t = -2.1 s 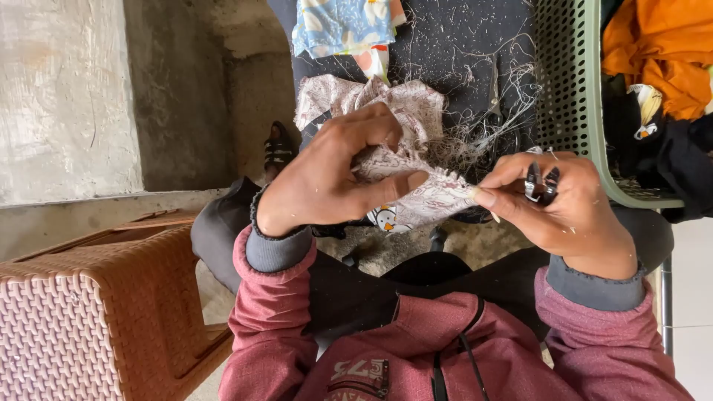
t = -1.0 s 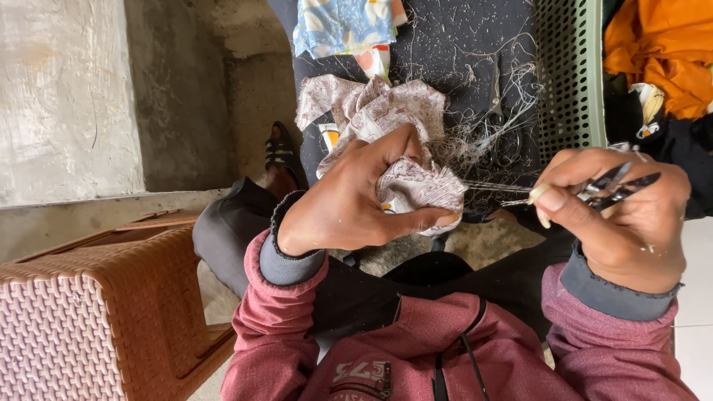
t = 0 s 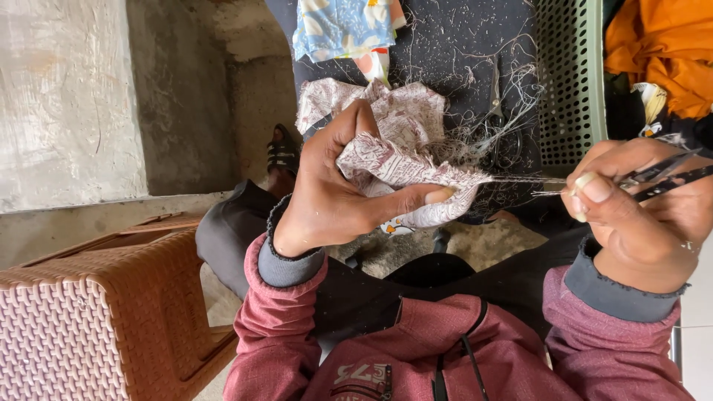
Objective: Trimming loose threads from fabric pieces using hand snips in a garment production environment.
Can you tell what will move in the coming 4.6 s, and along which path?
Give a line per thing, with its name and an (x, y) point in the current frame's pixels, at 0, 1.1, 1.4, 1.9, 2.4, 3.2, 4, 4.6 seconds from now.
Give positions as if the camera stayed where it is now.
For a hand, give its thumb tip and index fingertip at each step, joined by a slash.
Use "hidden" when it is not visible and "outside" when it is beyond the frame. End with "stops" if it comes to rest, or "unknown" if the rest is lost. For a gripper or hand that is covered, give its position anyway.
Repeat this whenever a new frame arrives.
pink and white patterned fabric piece: (392, 162) (413, 173) (415, 179) (415, 193) (419, 193) (419, 190) (413, 180) (398, 170)
black metal thread snips: (660, 178) (687, 118) (585, 139) (477, 202) (539, 183) (547, 189) (596, 191) (488, 200)
left hand: (441, 192)/(354, 159) (456, 222)/(434, 173) (453, 240)/(437, 172) (442, 258)/(453, 202) (443, 257)/(448, 182) (456, 257)/(439, 188) (462, 195)/(401, 188) (455, 190)/(379, 177)
right hand: (586, 184)/(587, 184) (626, 113)/(634, 111) (516, 134)/(537, 72) (435, 232)/(451, 231) (465, 204)/(531, 216) (462, 226)/(529, 214) (478, 192)/(561, 215) (486, 214)/(487, 177)

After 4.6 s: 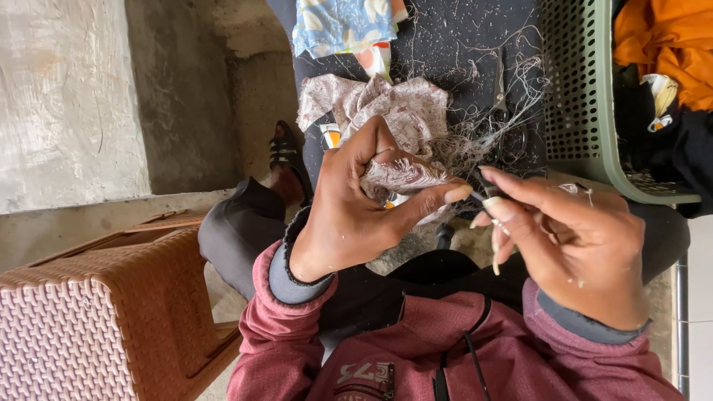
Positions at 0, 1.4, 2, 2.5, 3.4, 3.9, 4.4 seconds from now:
pink and white patterned fabric piece: (397, 169) (408, 185) (413, 191) (413, 189) (401, 181) (403, 182) (402, 187)
black metal thread snips: (490, 198) (498, 219) (538, 170) (518, 204) (532, 183) (477, 219) (467, 223)
left hand: (456, 189)/(377, 176) (458, 205)/(391, 187) (468, 226)/(411, 190) (465, 225)/(405, 186) (461, 222)/(380, 182) (459, 230)/(387, 185) (454, 228)/(391, 188)
right hand: (488, 213)/(489, 175) (476, 209)/(497, 147) (536, 150)/(554, 127) (458, 211)/(466, 200) (514, 198)/(506, 200) (485, 219)/(466, 232) (477, 223)/(461, 243)

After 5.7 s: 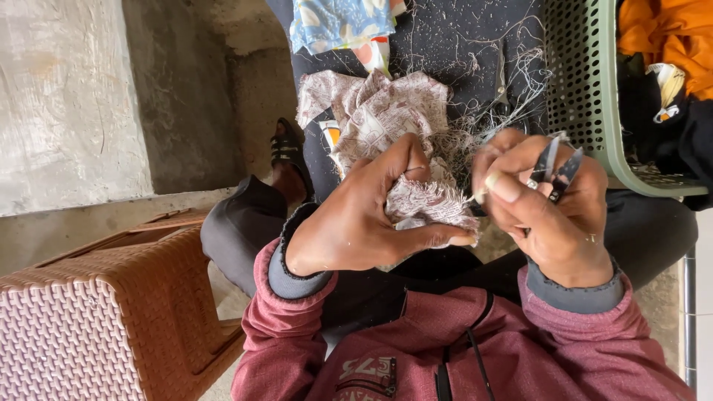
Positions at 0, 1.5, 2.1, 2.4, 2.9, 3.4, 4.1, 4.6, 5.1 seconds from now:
pink and white patterned fabric piece: (414, 194) (414, 200) (405, 200) (399, 200) (401, 203) (403, 203) (396, 195) stops
black metal thread snips: (553, 176) (572, 194) (547, 212) (540, 215) (546, 215) (554, 209) (571, 182) (501, 227) (483, 217)
left hand: (460, 244)/(424, 187) (459, 218)/(413, 203) (448, 224)/(402, 204) (448, 228)/(416, 203) (457, 236)/(391, 204) (448, 235)/(421, 212) (451, 229)/(381, 194) (450, 216)/(392, 190) (447, 212)/(389, 190)
right hand: (502, 182)/(493, 183) (463, 214)/(494, 195) (479, 203)/(484, 208) (459, 227)/(469, 197) (483, 207)/(494, 218) (506, 207)/(500, 209) (524, 183)/(516, 196) (483, 217)/(469, 189) (478, 204)/(469, 181)

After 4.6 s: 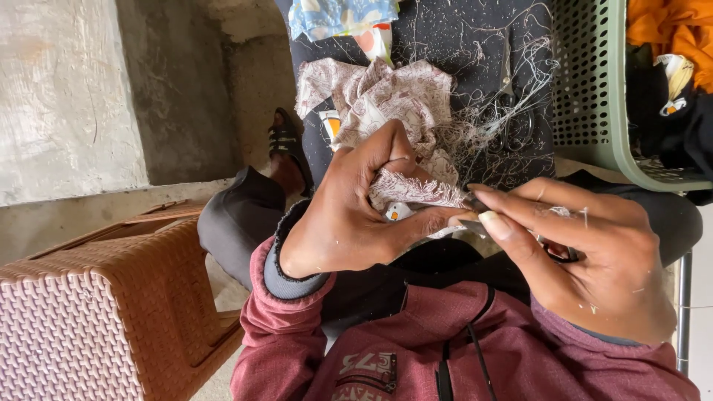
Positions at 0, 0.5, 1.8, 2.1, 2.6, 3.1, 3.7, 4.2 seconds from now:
black metal thread snips: (513, 225) (493, 214) (515, 206) (508, 210) (516, 205) (617, 166) (632, 117) (544, 195)
left hand: (461, 213)/(400, 185) (457, 209)/(397, 186) (454, 216)/(406, 194) (461, 212)/(399, 186) (466, 224)/(408, 186) (459, 231)/(404, 181) (455, 224)/(400, 174) (456, 221)/(401, 173)
right hand: (493, 214)/(479, 184) (489, 200)/(480, 177) (453, 237)/(461, 187) (457, 195)/(479, 206) (476, 192)/(483, 203) (566, 160)/(552, 170) (585, 81)/(592, 108) (492, 193)/(486, 185)

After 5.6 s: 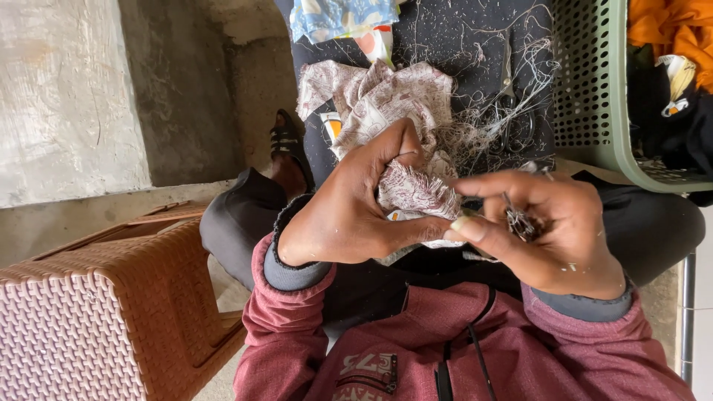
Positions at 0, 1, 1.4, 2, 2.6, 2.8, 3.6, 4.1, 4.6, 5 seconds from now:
black metal thread snips: (520, 221) (554, 190) (486, 208) (477, 221) (467, 213) (467, 212) (467, 206) (468, 196) (469, 187) (469, 178)
left hand: (451, 219)/(409, 183) (456, 216)/(404, 171) (458, 210)/(393, 172) (459, 226)/(391, 176) (462, 226)/(391, 172) (462, 230)/(399, 175) (463, 220)/(393, 167) (462, 214)/(400, 163) (466, 223)/(405, 167) (468, 221)/(421, 167)
right hand: (463, 225)/(460, 189) (510, 163)/(509, 154) (483, 214)/(466, 184) (492, 218)/(502, 258) (475, 210)/(475, 234) (475, 206)/(484, 238) (476, 209)/(472, 201) (471, 199)/(476, 180) (468, 192)/(476, 163) (463, 193)/(470, 145)

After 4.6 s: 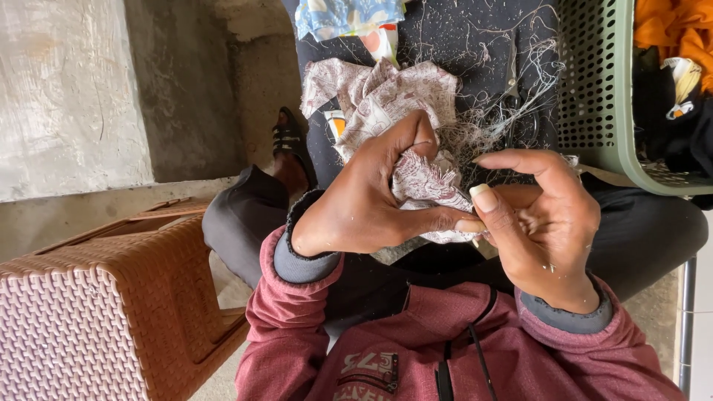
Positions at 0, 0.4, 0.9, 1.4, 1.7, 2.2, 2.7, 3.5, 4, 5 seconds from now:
pink and white patterned fabric piece: (417, 172) (420, 172) (424, 171) (429, 173) (411, 131) (436, 161) (420, 147) (460, 134) (463, 136) (497, 168)
black metal thread snips: (475, 187) (476, 179) (517, 194) (545, 180) (592, 163) (633, 138) outside (573, 141) (591, 143) (544, 125)
left hand: (473, 223)/(412, 167) (475, 222)/(428, 167) (463, 209)/(434, 168) (472, 233)/(458, 172) (485, 237)/(467, 174) (451, 187)/(401, 176) (416, 97)/(432, 91) (461, 104)/(466, 80) (464, 118)/(467, 96) (479, 122)/(480, 95)
right hand: (474, 193)/(482, 163) (470, 193)/(477, 145) (453, 202)/(465, 193) (498, 175)/(500, 188) (538, 150)/(534, 173) (575, 142)/(567, 151) (679, 87)/(644, 125) (509, 145)/(512, 148) (538, 137)/(532, 141) (480, 160)/(488, 84)

